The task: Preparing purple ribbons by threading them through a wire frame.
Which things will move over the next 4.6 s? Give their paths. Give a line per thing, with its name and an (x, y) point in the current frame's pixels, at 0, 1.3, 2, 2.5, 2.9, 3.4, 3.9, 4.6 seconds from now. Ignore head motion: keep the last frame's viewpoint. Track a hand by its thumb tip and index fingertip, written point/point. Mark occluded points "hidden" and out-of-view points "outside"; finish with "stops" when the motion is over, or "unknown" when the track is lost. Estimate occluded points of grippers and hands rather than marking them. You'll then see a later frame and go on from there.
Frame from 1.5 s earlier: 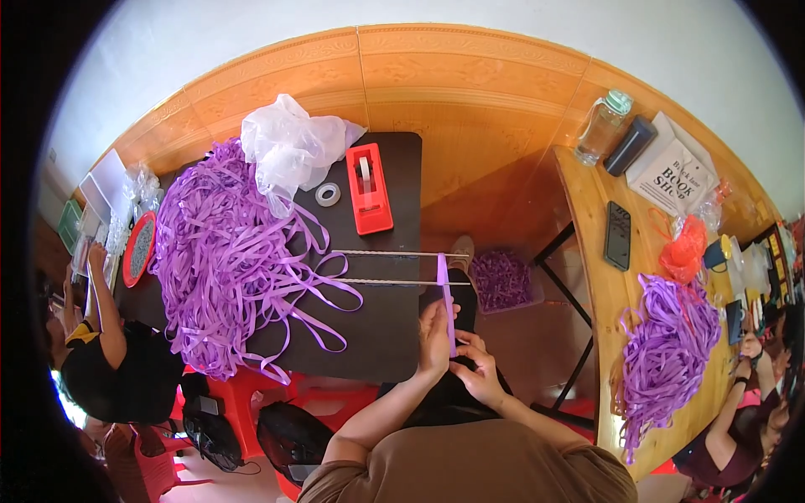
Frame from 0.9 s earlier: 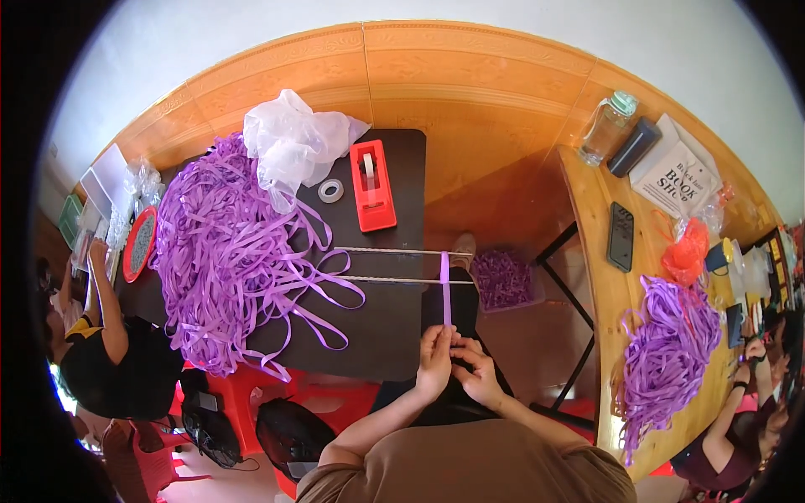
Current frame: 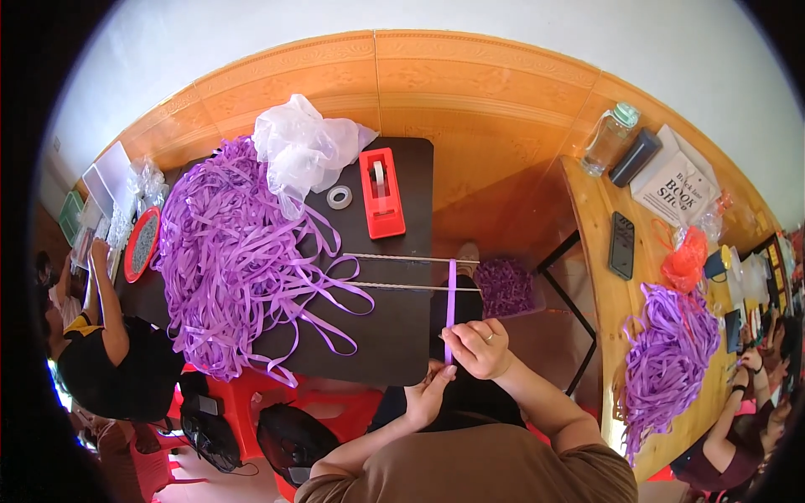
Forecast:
purple ribbon: (452, 308) (451, 287) (446, 279) (446, 279) (448, 279) (451, 280) (452, 278) (452, 287)
left hand: (448, 369)/(450, 372) (451, 282)/(451, 268) (447, 284)/(452, 280) (456, 298)/(454, 285) (464, 303)/(459, 290) (439, 295)/(458, 290) (416, 284)/(463, 288) (423, 283)/(470, 284)
right hand: (452, 341)/(449, 333) (448, 277)/(447, 281) (453, 307)/(455, 298) (450, 304)/(451, 302) (449, 303)/(450, 305) (461, 308)/(459, 307) (438, 236)/(437, 235) (384, 198)/(388, 203)

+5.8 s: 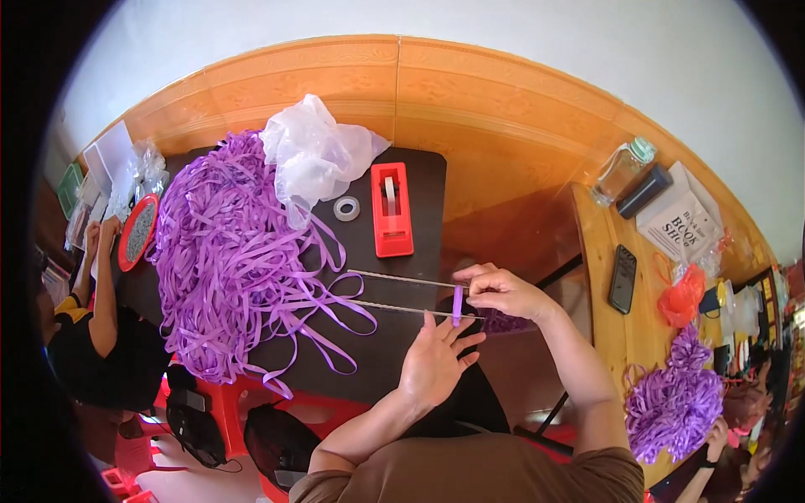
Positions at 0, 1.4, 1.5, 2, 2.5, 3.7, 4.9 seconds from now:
right hand: (472, 303)/(477, 305) (456, 306)/(468, 303) (454, 305)/(468, 301) (464, 303)/(470, 304) (474, 310)/(468, 309) (445, 303)/(442, 302) (459, 300)/(455, 271)

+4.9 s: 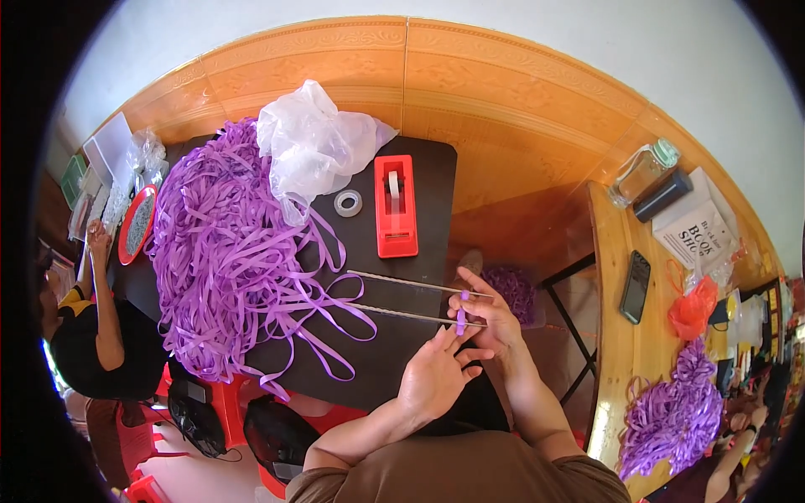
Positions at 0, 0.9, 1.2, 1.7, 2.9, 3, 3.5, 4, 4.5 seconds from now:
purple ribbon: hidden hidden hidden hidden hidden hidden (341, 307) (341, 307) (311, 328)
left hand: (439, 330)/(474, 323) (436, 329)/(472, 324) (435, 329)/(472, 324) (437, 330)/(472, 324) (478, 388)/(496, 370) (464, 389)/(483, 373) (362, 354)/(364, 345) (305, 357)/(297, 345) (289, 312)/(287, 309)
right hand: (465, 304)/(462, 271) (465, 298)/(452, 266) (473, 305)/(462, 270) (467, 308)/(459, 273) (553, 288)/(554, 284) (559, 295)/(556, 294) (491, 338)/(488, 333) (371, 351)/(362, 330) (392, 339)/(388, 335)

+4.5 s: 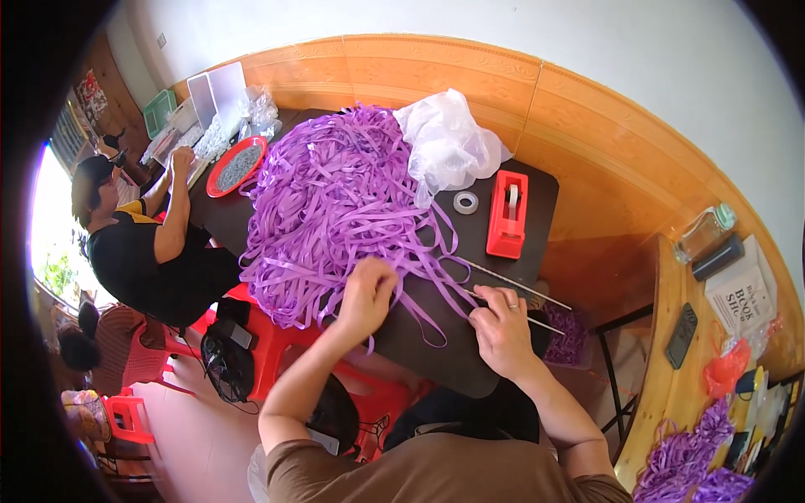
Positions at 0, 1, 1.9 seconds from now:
purple ribbon: (405, 299) (485, 350) (568, 352)
left hand: (390, 279)/(390, 276) (360, 211)/(360, 203) (521, 361)/(523, 369)
right hand: (479, 325)/(478, 319) (591, 378)/(584, 377) (656, 359)/(656, 354)

